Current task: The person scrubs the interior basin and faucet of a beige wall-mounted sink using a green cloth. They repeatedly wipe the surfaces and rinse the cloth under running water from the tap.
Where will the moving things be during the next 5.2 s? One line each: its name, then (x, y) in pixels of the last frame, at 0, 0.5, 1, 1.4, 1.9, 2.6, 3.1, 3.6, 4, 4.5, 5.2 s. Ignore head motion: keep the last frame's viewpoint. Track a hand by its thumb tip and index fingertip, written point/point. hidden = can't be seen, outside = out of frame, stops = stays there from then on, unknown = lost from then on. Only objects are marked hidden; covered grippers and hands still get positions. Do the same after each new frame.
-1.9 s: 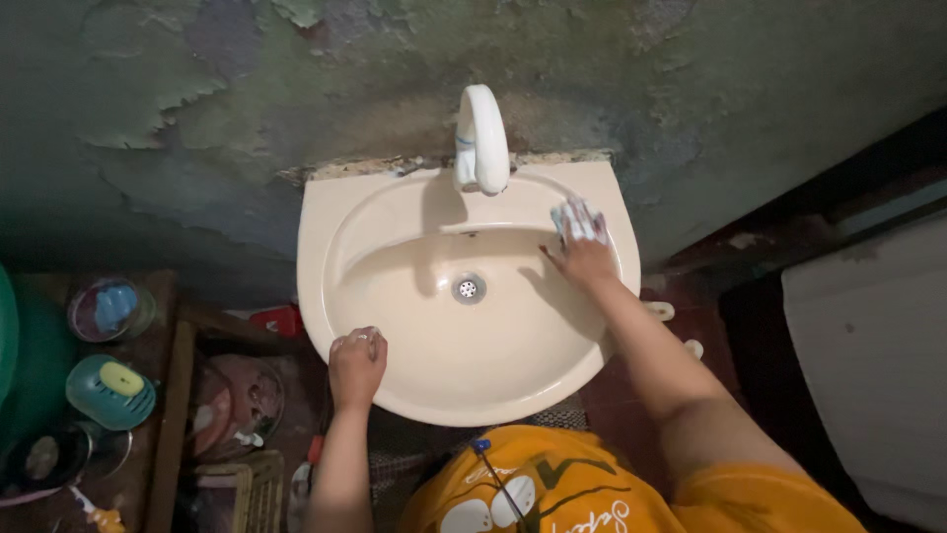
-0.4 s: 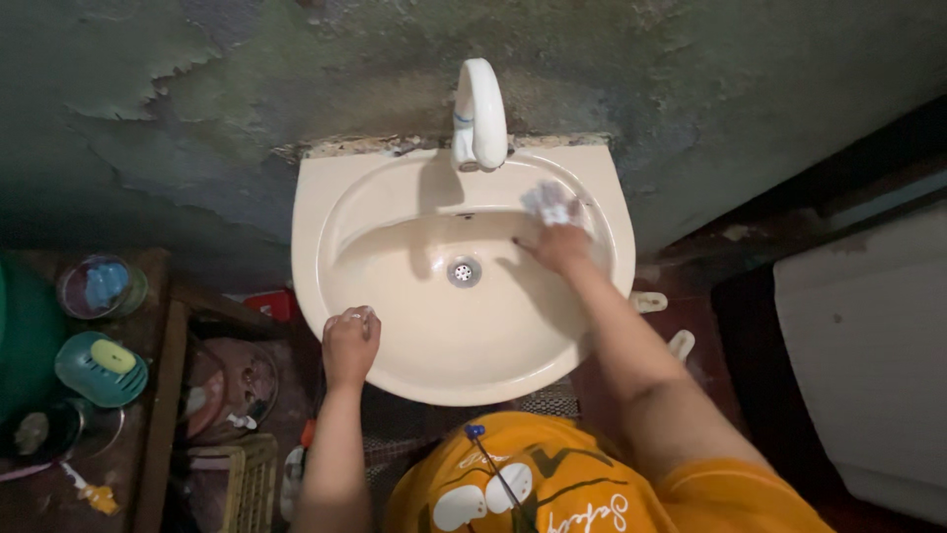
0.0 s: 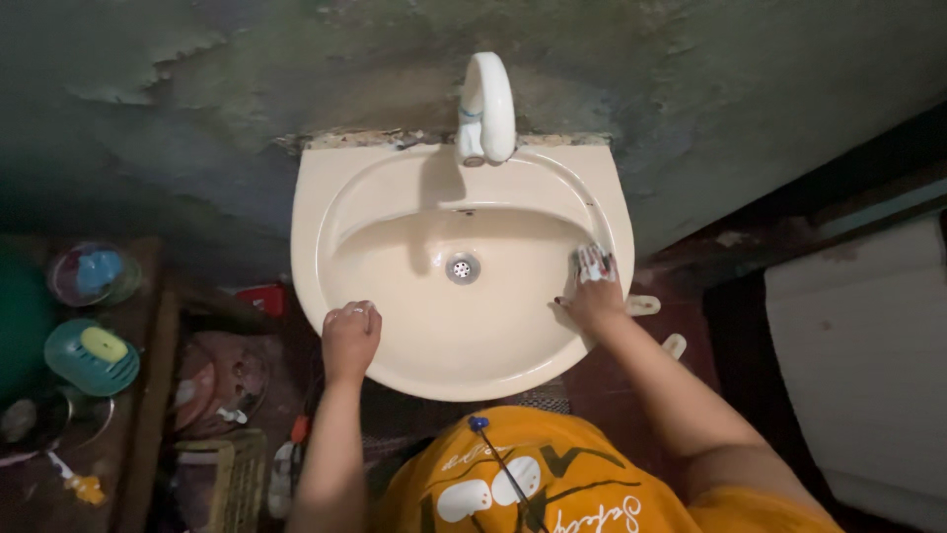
green scrubbing cloth: (590, 262) (540, 250) (429, 332) (507, 259) (485, 336) (421, 326) (366, 282) (397, 272) (545, 289) (502, 348) (568, 316)
left hand: (373, 309)/(369, 310) (376, 304)/(373, 310) (371, 306)/(369, 309) (372, 305)/(371, 305) (370, 304)/(370, 305) (368, 303)/(368, 297) (366, 306)/(363, 288) (371, 308)/(372, 295) (369, 306)/(370, 304) (372, 313)/(369, 316) (401, 337)/(388, 308)
right hand: (560, 301)/(586, 280) (523, 292)/(523, 247) (422, 367)/(415, 330) (485, 306)/(491, 256) (474, 365)/(468, 333) (423, 352)/(413, 312) (369, 326)/(357, 319) (383, 318)/(380, 305) (516, 325)/(521, 301) (483, 365)/(486, 339) (546, 343)/(543, 337)

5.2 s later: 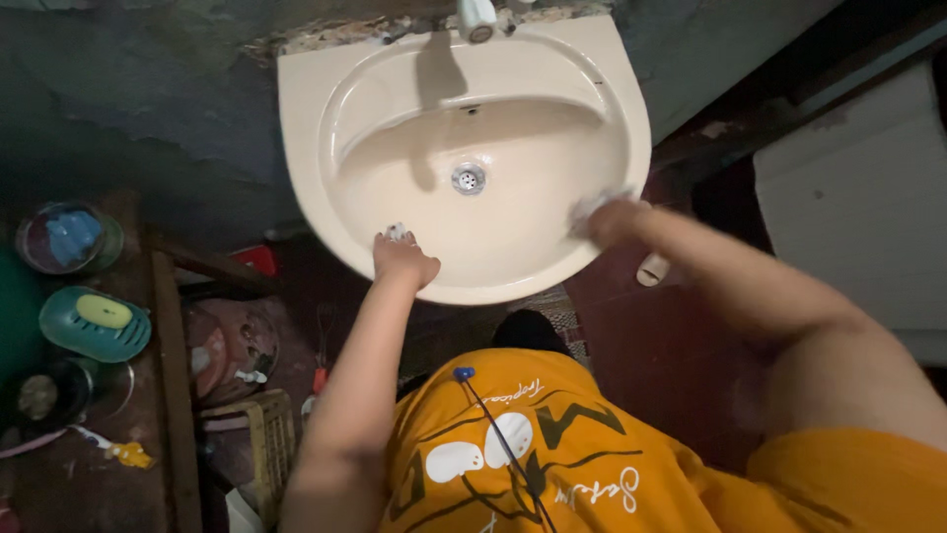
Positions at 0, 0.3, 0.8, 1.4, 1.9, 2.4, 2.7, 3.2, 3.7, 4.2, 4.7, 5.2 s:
green scrubbing cloth: (595, 209) (522, 248) (631, 151) (533, 49) (535, 70) (515, 157) (543, 145) (570, 149) (557, 126) (588, 45) outside outside
left hand: (427, 257)/(406, 231) (455, 263)/(423, 236) (423, 254)/(417, 251) (393, 216)/(375, 204) (391, 212)/(379, 208) (388, 213)/(378, 211) (388, 215)/(378, 215) (388, 214)/(380, 214) (386, 214)/(376, 215) stops
right hand: (577, 239)/(570, 236) (497, 267)/(501, 250) (614, 173)/(602, 170) (506, 64)/(526, 31) (498, 96)/(513, 61) (516, 152)/(500, 141) (542, 150)/(526, 140) (566, 120)/(579, 142) (551, 145)/(552, 124) outside/(579, 5) outside outside

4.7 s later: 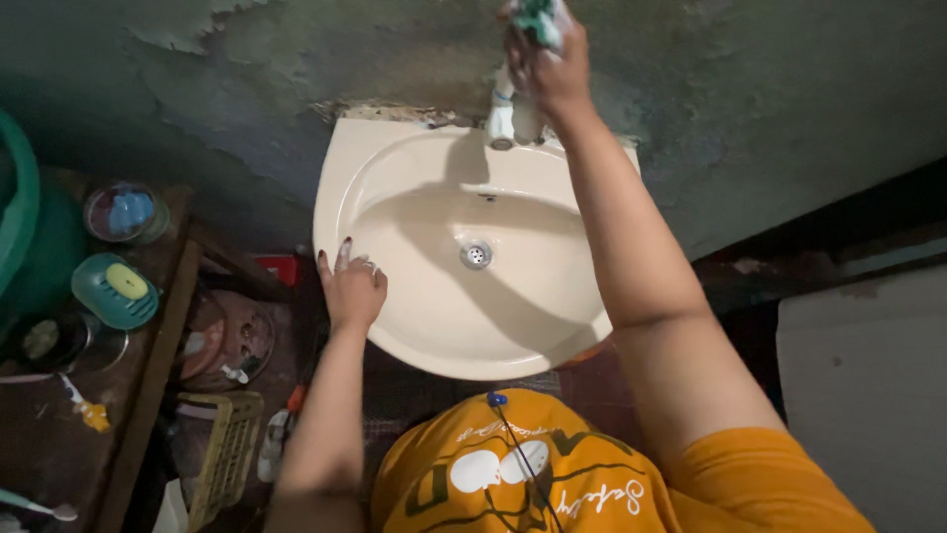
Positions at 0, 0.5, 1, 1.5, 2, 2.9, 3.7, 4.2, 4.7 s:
green scrubbing cloth: (537, 21) (516, 22) (559, 34) (522, 250) (522, 259) (516, 282) (517, 280) (514, 93) (508, 63)
left hand: (377, 271)/(371, 271) (378, 270)/(372, 272) (378, 269)/(373, 274) (374, 279)/(371, 284) (378, 276)/(374, 279) (396, 289)/(386, 288) (480, 275)/(477, 255) (407, 286)/(400, 282) (391, 276)/(389, 282)
right hand: (517, 23)/(511, 21) (503, 28)/(500, 18) (544, 47)/(546, 41) (518, 226)/(509, 241) (527, 246)/(514, 243) (516, 284)/(514, 259) (530, 274)/(521, 262) (510, 122)/(503, 108) (524, 34)/(512, 50)

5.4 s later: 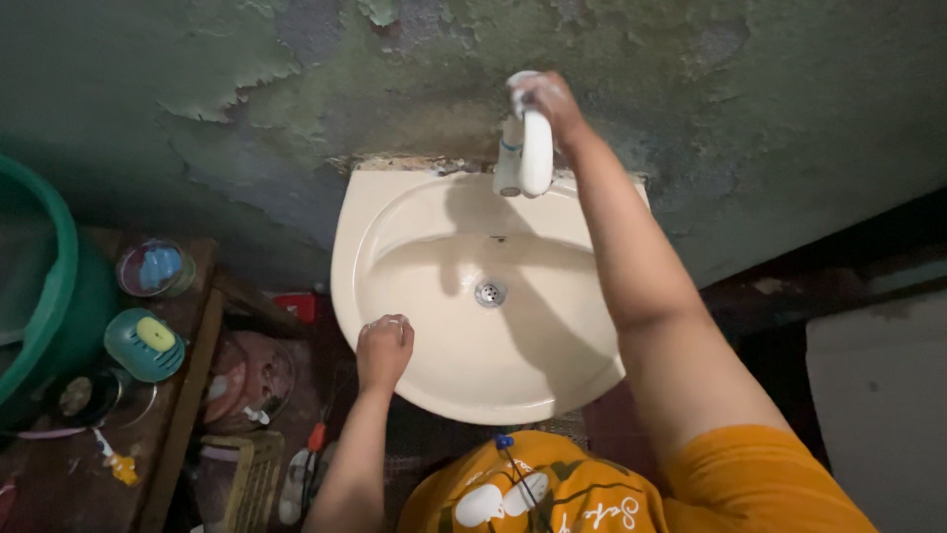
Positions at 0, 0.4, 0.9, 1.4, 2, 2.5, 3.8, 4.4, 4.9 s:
green scrubbing cloth: (521, 92) (508, 127) (568, 133) (517, 92) (514, 181) (526, 199) (581, 306) (584, 323) (583, 314)
left hand: (406, 323)/(403, 325) (405, 321)/(404, 322) (403, 323)/(402, 326) (404, 323)/(401, 327) (404, 321)/(401, 326) (403, 320)/(400, 325) (523, 349)/(511, 324) (475, 333)/(461, 280) (416, 327)/(407, 283)
right hand: (529, 98)/(518, 100) (526, 85)/(509, 102) (576, 136)/(560, 130) (536, 90)/(522, 97) (566, 131)/(510, 142) (550, 148)/(526, 179) (598, 328)/(589, 310) (595, 335)/(587, 318) (589, 323)/(585, 307)

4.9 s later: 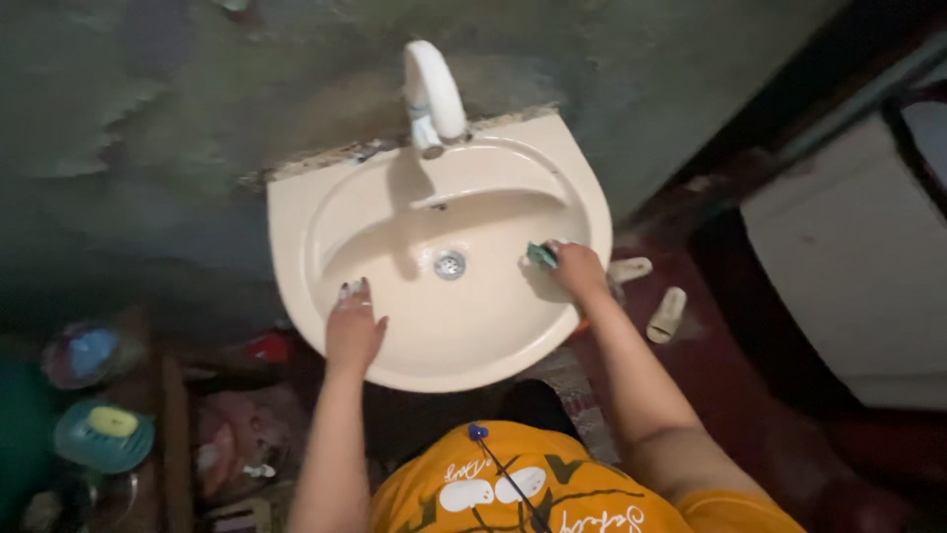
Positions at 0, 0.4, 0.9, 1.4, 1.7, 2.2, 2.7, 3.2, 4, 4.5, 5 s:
green scrubbing cloth: (542, 256) (532, 237) (532, 237) (536, 271) (529, 278) (491, 271) (346, 199) (438, 179) (345, 234) (515, 191) (391, 186)
left hand: (385, 320)/(362, 280) (393, 328)/(363, 283) (371, 316)/(324, 280) (412, 337)/(390, 327) (486, 335)/(470, 316) (487, 284)/(475, 266) (383, 219)/(345, 192) (475, 190)/(439, 198) (388, 231)/(337, 221) (548, 219)/(520, 170) (443, 184)/(389, 167)
right hand: (549, 262)/(541, 249) (549, 246)/(549, 239) (548, 244)/(542, 224) (540, 275)/(537, 265) (542, 282)/(528, 269) (522, 264)/(513, 255) (552, 240)/(553, 235) (556, 224)/(559, 219) (559, 229)/(560, 225) (562, 233)/(564, 228) (566, 233)/(566, 230)

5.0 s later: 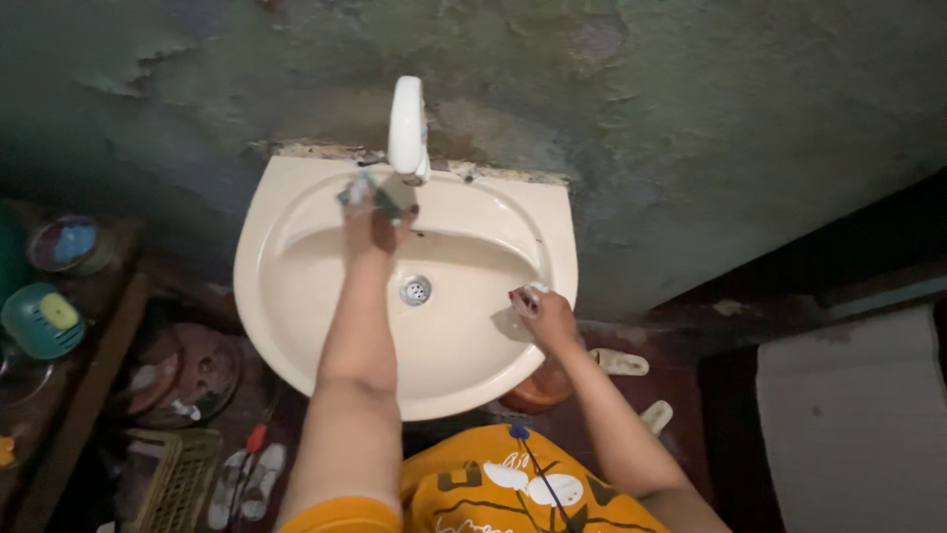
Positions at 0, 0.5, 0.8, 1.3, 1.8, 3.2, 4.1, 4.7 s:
green scrubbing cloth: (368, 197) (506, 248) (360, 225) (343, 266) (449, 239) (268, 273) (301, 163) (394, 197)
left hand: (418, 210)/(375, 179) (495, 265)/(515, 244) (367, 239)/(364, 214) (343, 259)/(340, 253) (464, 240)/(463, 236) (264, 301)/(267, 284) (355, 188)/(311, 159) (426, 241)/(416, 220)

